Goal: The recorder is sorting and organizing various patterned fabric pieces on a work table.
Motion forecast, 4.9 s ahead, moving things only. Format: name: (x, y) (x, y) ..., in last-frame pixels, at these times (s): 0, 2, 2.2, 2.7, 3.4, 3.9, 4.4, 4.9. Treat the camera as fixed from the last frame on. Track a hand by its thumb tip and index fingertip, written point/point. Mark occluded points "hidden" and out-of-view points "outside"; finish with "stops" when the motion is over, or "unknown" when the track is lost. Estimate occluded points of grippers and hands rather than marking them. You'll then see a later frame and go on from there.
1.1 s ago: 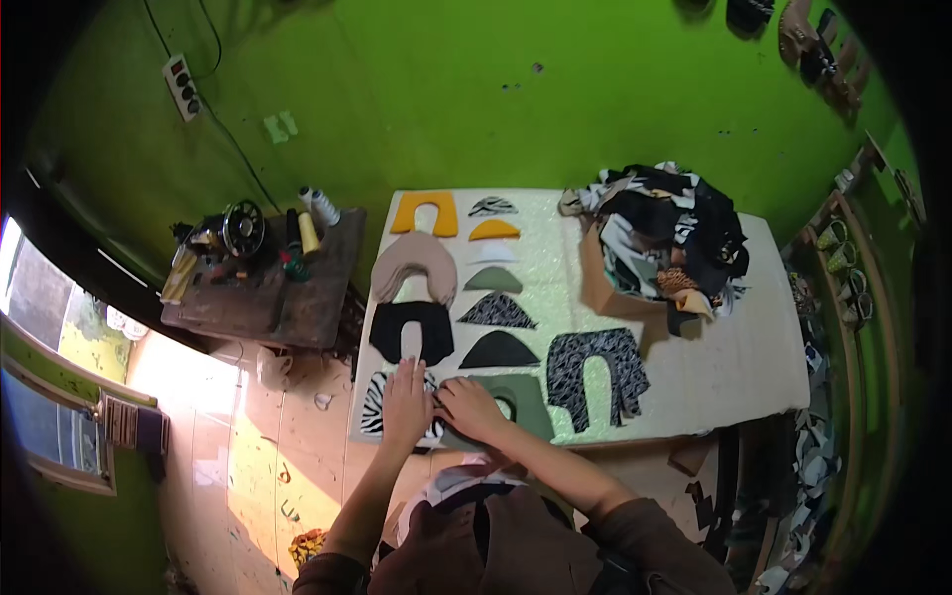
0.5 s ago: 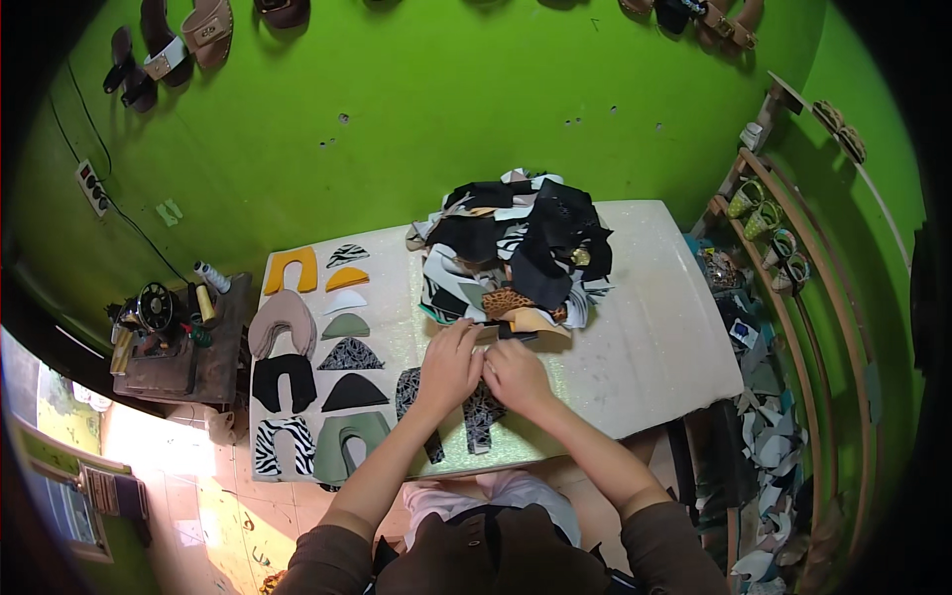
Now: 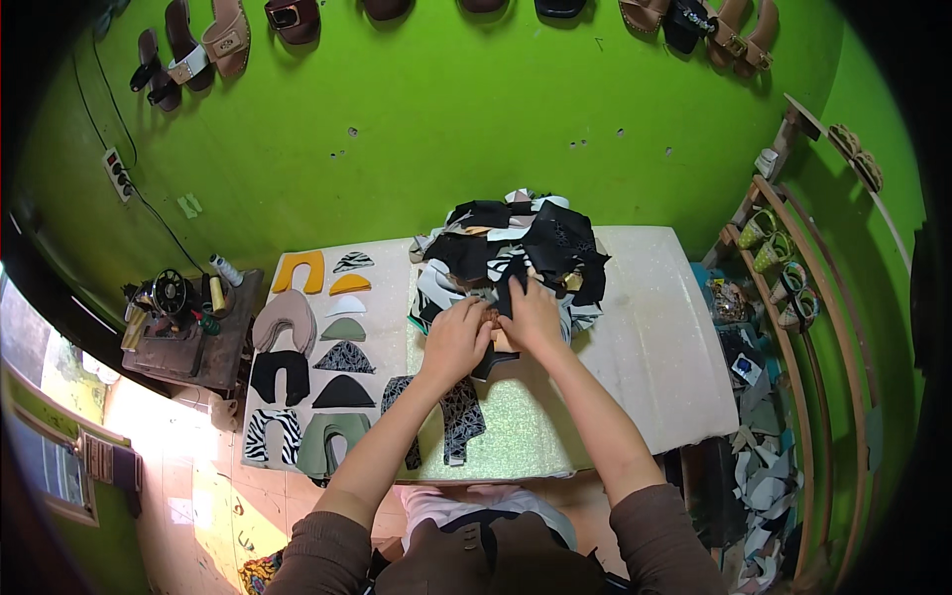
zebra-print half-moon fabric piece: hidden (482, 322) (472, 319) (456, 313) (457, 314) (414, 316) (340, 337) (340, 296)
left hand: (488, 325)/(484, 304) (469, 315)/(463, 308) (457, 312)/(453, 307) (438, 310)/(440, 301) (431, 312)/(444, 306) (395, 322)/(402, 319) (332, 338)/(341, 333) (343, 309)/(341, 304)
right hand: (504, 317)/(516, 278) (519, 308)/(502, 298) (528, 287)/(513, 273) (536, 286)/(531, 277) (470, 305)/(469, 298) (426, 316)/(429, 293) (354, 356)/(352, 320) (359, 305)/(354, 281)

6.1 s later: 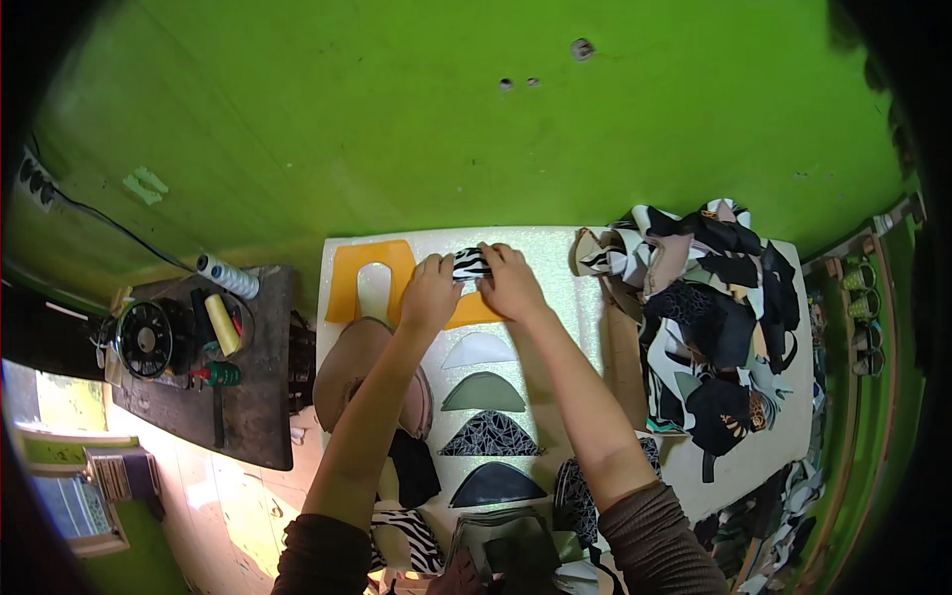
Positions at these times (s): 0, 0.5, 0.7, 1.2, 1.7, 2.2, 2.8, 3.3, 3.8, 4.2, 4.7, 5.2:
black patterned U-shaped fabric piece: (717, 412) (717, 412) (717, 412) (717, 412) (726, 412) (736, 405) (670, 398) (652, 396) (646, 423) (666, 452) (693, 444) (699, 426)
black patterned U-shaped fabric piece: hidden hidden (702, 318) (702, 318) (702, 318) (702, 318) (705, 317) (722, 325) (748, 453) (707, 415) hidden hidden
left hand: (458, 283)/(450, 259) (535, 345)/(540, 326) (596, 386)/(602, 367) (706, 444)/(713, 422) (723, 420)/(722, 406) (736, 426)/(731, 394) (652, 394)/(665, 394) (625, 397)/(641, 388) (652, 399)/(664, 388) (679, 435)/(686, 424) (667, 404)/(683, 395) (697, 437)/(693, 423)
right hand: (483, 280)/(485, 246) (544, 343)/(541, 314) (605, 390)/(613, 356) (720, 441)/(723, 419) (730, 425)/(735, 400) (746, 394)/(741, 383) (736, 348)/(736, 334) (766, 324)/(760, 304) (766, 464)/(750, 452) (729, 407)/(720, 397) (740, 441)/(734, 440) (730, 392)/(726, 388)

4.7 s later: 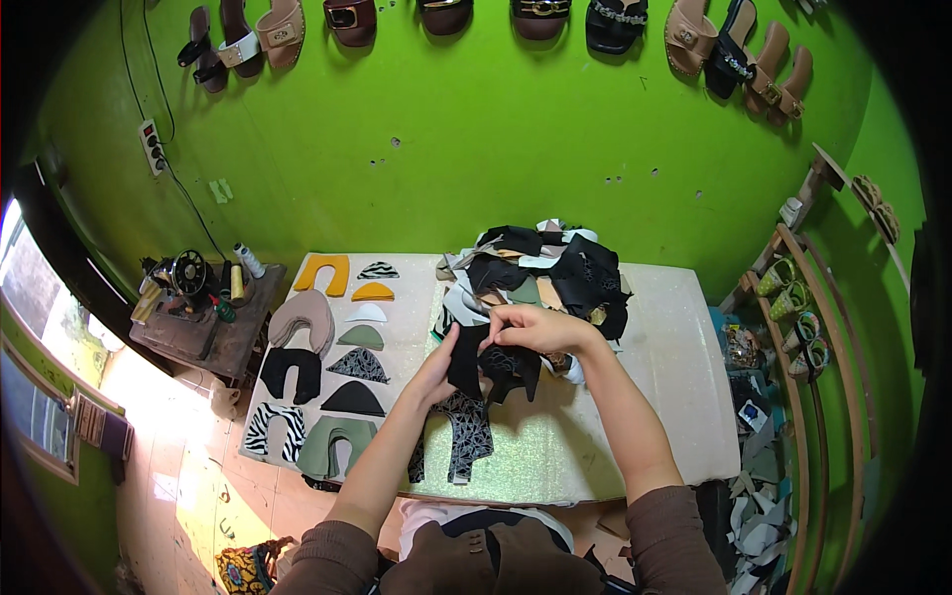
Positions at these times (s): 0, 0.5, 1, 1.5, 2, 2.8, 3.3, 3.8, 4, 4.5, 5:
black patterned U-shaped fabric piece: (479, 361) (493, 355) (484, 361) (496, 351) (456, 330) (451, 337) (436, 346) (424, 369) (426, 373) (431, 361) (456, 318)
black U-shaped fabric piece: hidden hidden (582, 282) (582, 282) (579, 278) (523, 321) (533, 303) (450, 360) (461, 390) hidden hidden
left hand: (454, 326)/(485, 337) (479, 353)/(488, 353) (490, 349)/(498, 353) (484, 340)/(491, 348) (450, 311)/(464, 313) (450, 326)/(461, 325) (431, 333)/(444, 334) (403, 331)/(434, 336) (415, 334)/(451, 348) (426, 368)/(441, 356) (436, 326)/(446, 320)
right hand: (496, 338)/(494, 341) (520, 329)/(518, 328) (504, 359)/(511, 341) (507, 349)/(512, 339) (572, 290)/(586, 277) (533, 332)/(522, 323) (536, 264)/(544, 259) (453, 338)/(451, 333) (439, 348)/(439, 342) (456, 368)/(456, 360) (503, 316)/(506, 309)

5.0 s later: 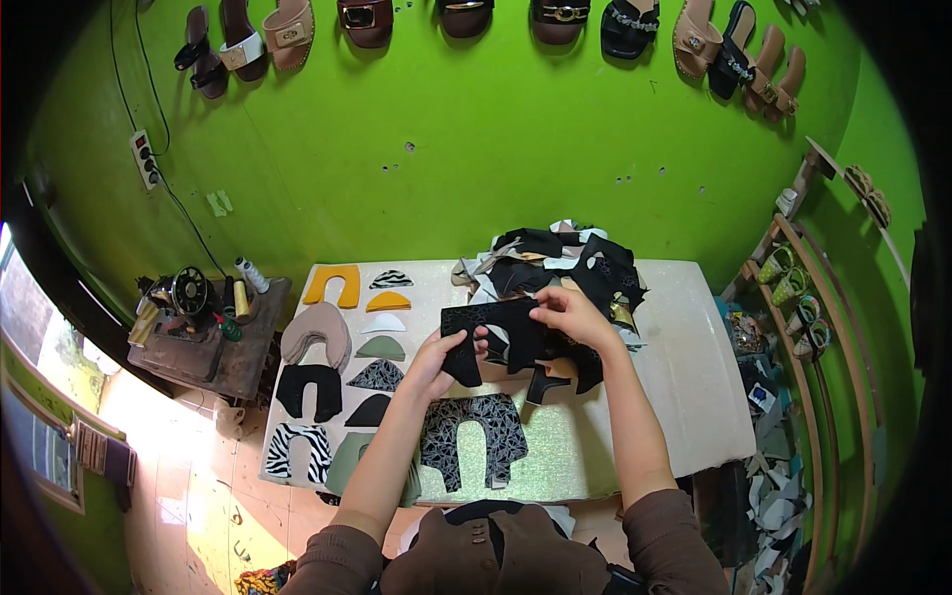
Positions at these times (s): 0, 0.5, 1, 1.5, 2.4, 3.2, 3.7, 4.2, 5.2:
black patterned U-shaped fabric piece: (485, 323) (445, 334) (461, 343) (468, 353) (485, 364) (499, 372) (445, 424) (344, 400) (321, 385)
left hand: (464, 332)/(472, 326) (434, 316)/(458, 316) (455, 325)/(471, 322) (467, 335)/(473, 329) (481, 380)/(493, 362) (457, 395)/(476, 387) (406, 438)/(435, 425) (321, 413)/(332, 404) (317, 395)/(317, 364)
right hand: (531, 318)/(532, 311) (535, 330)/(543, 328) (492, 356)/(481, 343) (496, 342)/(496, 333) (507, 365)/(503, 347) (560, 376)/(516, 371) (481, 408)/(453, 415) (372, 400)/(363, 393) (326, 391)/(320, 357)

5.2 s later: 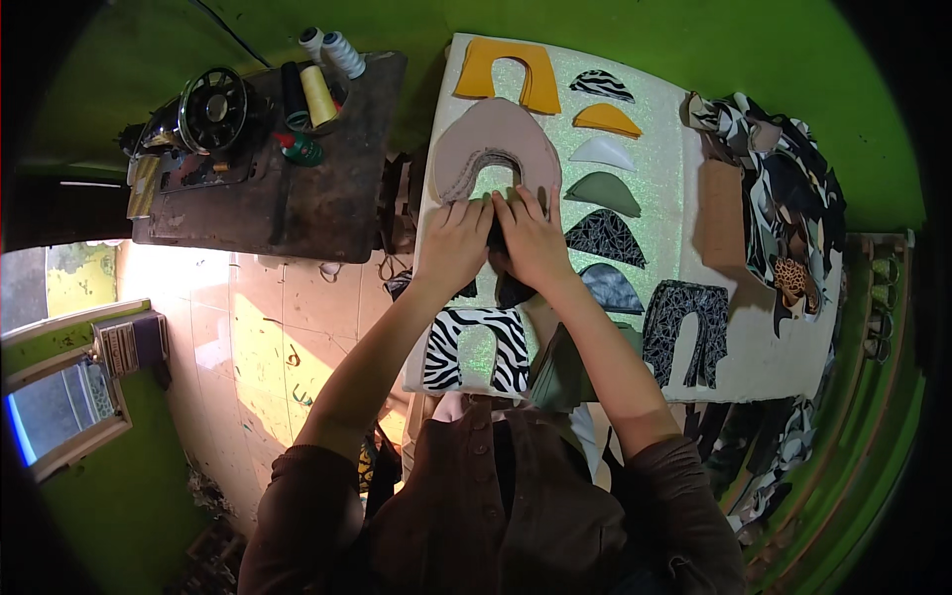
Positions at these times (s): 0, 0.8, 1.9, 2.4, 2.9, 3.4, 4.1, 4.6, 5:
left hand: (484, 250)/(489, 204) (472, 273)/(458, 234) (484, 254)/(490, 208) (478, 245)/(485, 214) (482, 248)/(485, 205) (476, 254)/(478, 215) (692, 291)/(695, 271) (785, 274)/(784, 253) (779, 276)/(780, 252)
right hand: (501, 244)/(499, 195) (524, 267)/(546, 238) (495, 254)/(504, 200) (500, 241)/(501, 209) (499, 253)/(507, 209) (495, 260)/(510, 215) (699, 305)/(695, 286) (795, 274)/(799, 262) (796, 277)/(798, 264)

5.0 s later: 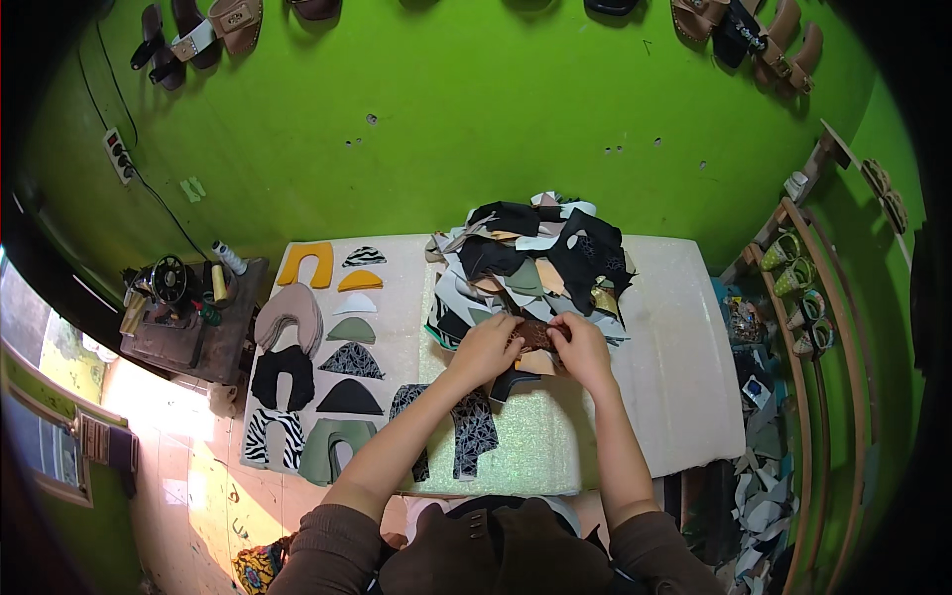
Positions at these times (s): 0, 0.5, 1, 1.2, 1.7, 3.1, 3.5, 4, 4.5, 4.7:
leopard-print U-shaped fabric piece: (535, 335) (514, 323) (505, 335) (496, 341) (505, 337) (403, 384) (385, 355) (419, 334) (433, 349) (422, 347)
left hand: (521, 341)/(519, 320) (514, 325)/(496, 295) (481, 330)/(474, 326) (474, 323)/(469, 319) (506, 336)/(498, 306) (376, 364)/(382, 361) (372, 347)/(375, 344) (406, 334)/(411, 333) (420, 342)/(420, 341) (401, 343)/(399, 343)
right hand: (552, 333)/(556, 319) (537, 319)/(537, 312) (539, 325)/(539, 318) (526, 335)/(529, 328) (515, 324)/(515, 313) (417, 372)/(407, 371) (399, 337)/(393, 341) (432, 317)/(428, 321) (448, 335)/(448, 337) (445, 332)/(449, 330)

